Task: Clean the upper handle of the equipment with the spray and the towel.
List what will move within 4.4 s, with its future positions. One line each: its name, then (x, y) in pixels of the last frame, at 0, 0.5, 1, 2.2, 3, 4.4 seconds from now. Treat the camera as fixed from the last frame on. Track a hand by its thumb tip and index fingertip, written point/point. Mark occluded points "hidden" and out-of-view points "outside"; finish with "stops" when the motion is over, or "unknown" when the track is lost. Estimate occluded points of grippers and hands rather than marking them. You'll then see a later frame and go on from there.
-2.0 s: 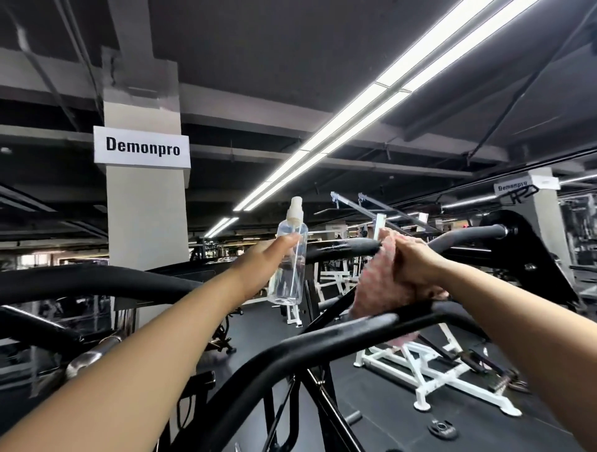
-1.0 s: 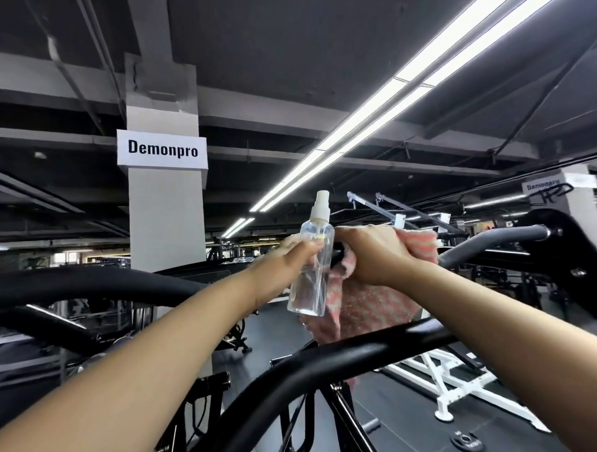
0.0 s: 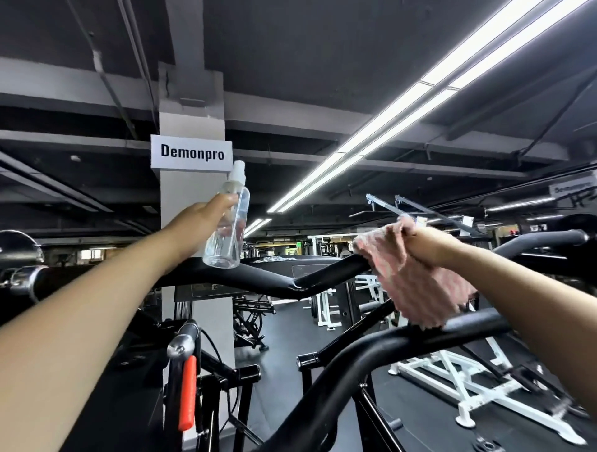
clear spray bottle: (229, 220) (227, 222) (230, 224) (237, 234) (236, 237) (340, 241)
pink striped towel: (412, 275) (318, 292) (316, 292) (310, 290) (330, 288) (403, 259)
left hand: (247, 194)/(250, 216) (241, 196)/(243, 223) (238, 197)/(242, 222) (244, 206)/(249, 226) (252, 211)/(250, 225) (347, 219)/(355, 241)
right hand: (385, 232)/(398, 254) (269, 252)/(275, 278) (265, 254)/(278, 271) (293, 292)/(284, 258) (301, 291)/(289, 265) (359, 266)/(350, 244)

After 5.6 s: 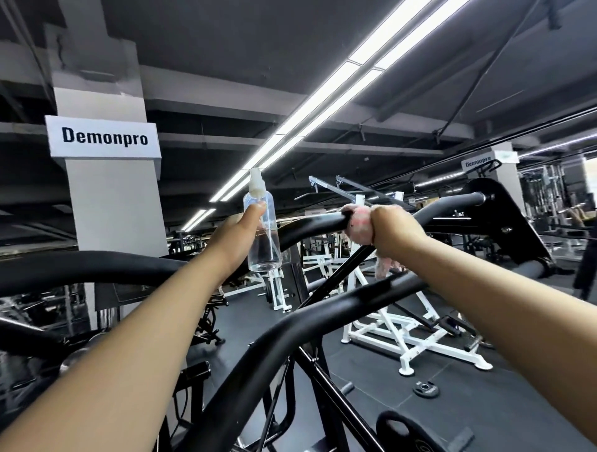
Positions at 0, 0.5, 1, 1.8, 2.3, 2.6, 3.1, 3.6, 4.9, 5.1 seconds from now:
clear spray bottle: (261, 226) (262, 224) (264, 224) (236, 205) (183, 216) (180, 210) (188, 213) (73, 216) (61, 236) (64, 236)
pink striped towel: (368, 233) (409, 239) (394, 225) (343, 214) (389, 218) (388, 219) (292, 227) (313, 221) (302, 244) (293, 245)
left hand: (266, 197)/(274, 223) (263, 197)/(271, 217) (263, 198)/(275, 218) (244, 183)/(240, 219) (206, 192)/(185, 220) (189, 182)/(190, 216) (198, 188)/(181, 227) (83, 180)/(96, 217) (62, 204)/(45, 254) (61, 203)/(51, 252)
right hand: (382, 235)/(378, 228) (398, 239)/(391, 241) (393, 200)/(381, 215) (303, 214)/(320, 212) (368, 210)/(371, 215) (372, 215)/(378, 220) (263, 234)/(272, 237) (271, 220)/(291, 231) (293, 205)/(288, 211) (254, 238)/(263, 241)

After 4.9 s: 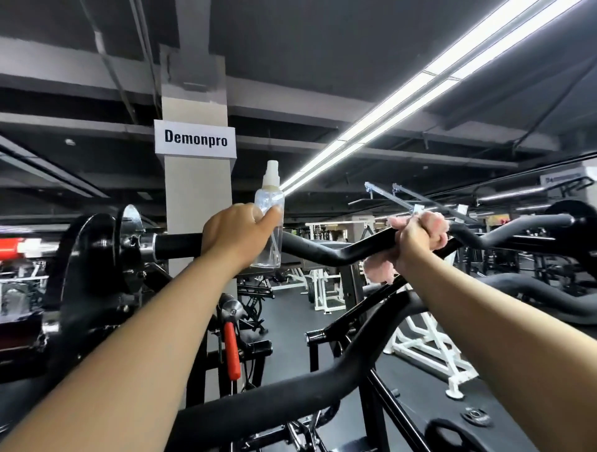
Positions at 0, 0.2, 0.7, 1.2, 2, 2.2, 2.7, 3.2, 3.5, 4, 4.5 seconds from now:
clear spray bottle: (270, 219) (271, 219) (264, 211) (249, 310) hidden hidden outside outside (86, 420) (137, 372) (165, 358)
pink striped towel: (406, 242) (391, 243) (295, 251) (304, 353) hidden hidden outside outside (62, 397) (154, 330) (211, 290)
left hand: (274, 199)/(259, 229) (274, 199)/(261, 228) (268, 188)/(264, 225) (252, 272)/(292, 313) unknown
right hand: (401, 211)/(397, 216) (361, 234)/(364, 237) (276, 242)/(265, 255) (283, 277)/(266, 310) unknown

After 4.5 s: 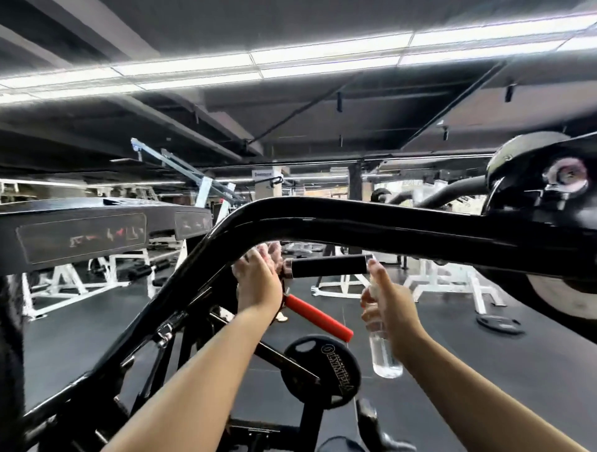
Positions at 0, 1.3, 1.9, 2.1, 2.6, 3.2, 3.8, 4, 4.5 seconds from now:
clear spray bottle: (382, 331) (362, 382) (378, 413) (373, 408) (352, 386) (383, 336) (403, 296) (408, 285) (392, 295)
pink striped towel: (269, 256) (264, 278) (263, 276) (266, 277) (300, 344) (311, 334) (337, 288) (342, 293) (337, 293)
left hand: (264, 263)/(251, 250) (263, 265)/(254, 246) (260, 270)/(248, 254) (264, 281)/(263, 269) (304, 323)/(308, 316) (296, 334)/(305, 300) (295, 228)/(296, 224) (336, 273)/(336, 239) (359, 280)/(362, 270)
right hand: (369, 260)/(365, 298) (368, 314)/(351, 347) (389, 346)/(367, 376) (376, 337)/(363, 369) (343, 324)/(332, 345) (360, 298)/(353, 303) (379, 240)/(383, 256) (371, 243)/(374, 252) (368, 276)/(362, 273)

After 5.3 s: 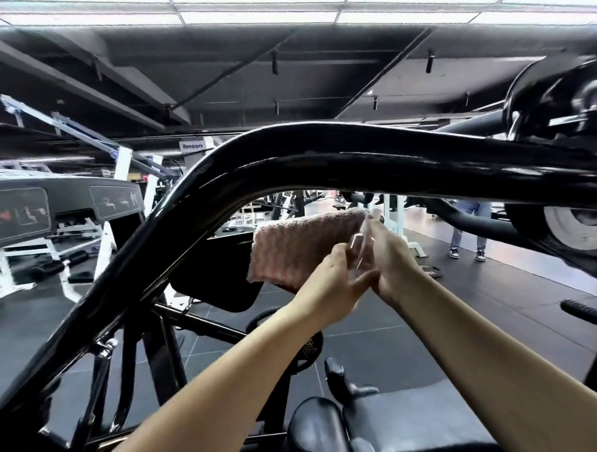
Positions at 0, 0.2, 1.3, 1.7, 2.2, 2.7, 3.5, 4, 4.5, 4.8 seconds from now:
clear spray bottle: (359, 256) (333, 252) (265, 207) (269, 201) (251, 239) (247, 239) (245, 238) (247, 238) (247, 232) (249, 238)
pink striped towel: (303, 250) (293, 252) (337, 253) (333, 253) (325, 253) (350, 249) (340, 249) (345, 250) (340, 232) (317, 252)
left hand: (375, 267)/(356, 249) (342, 253)/(327, 240) (262, 213)/(251, 206) (272, 209)/(260, 197) (259, 258)/(244, 253) (252, 253)/(243, 252) (251, 253)/(244, 254) (249, 253)/(245, 253) (256, 250)/(249, 251) (250, 246)/(257, 250)
right hand: (365, 215)/(355, 229) (350, 212)/(340, 221) (356, 194)/(363, 206) (349, 203)/(346, 217) (327, 214)/(339, 211) (346, 248)/(341, 238) (322, 257)/(324, 242) (304, 247)/(307, 225) (290, 249)/(294, 231) (260, 250)/(268, 247)

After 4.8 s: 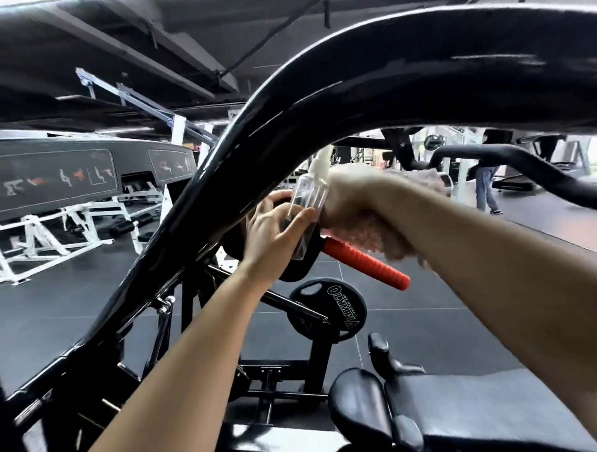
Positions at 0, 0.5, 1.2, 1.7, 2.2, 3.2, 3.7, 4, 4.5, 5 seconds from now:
clear spray bottle: (308, 201) (297, 205) (297, 207) (314, 221) (310, 252) (314, 247) stops
pink striped towel: (382, 222) (397, 202) (389, 197) (434, 220) (439, 305) (358, 281) (367, 285) (383, 276) (365, 281) (376, 293)
left hand: (311, 210)/(316, 216) (301, 210)/(309, 219) (303, 222)/(300, 231) (319, 233)/(317, 239) (319, 263)/(310, 268) (316, 258)/(309, 271) stops
right hand: (317, 217)/(325, 213) (336, 211)/(328, 193) (373, 198)/(399, 187) (394, 209)/(409, 194) (454, 255)/(443, 268) (314, 253)/(320, 260) (312, 261)/(324, 268) (323, 250)/(336, 253) (329, 273)/(330, 271) (341, 278)/(341, 272)

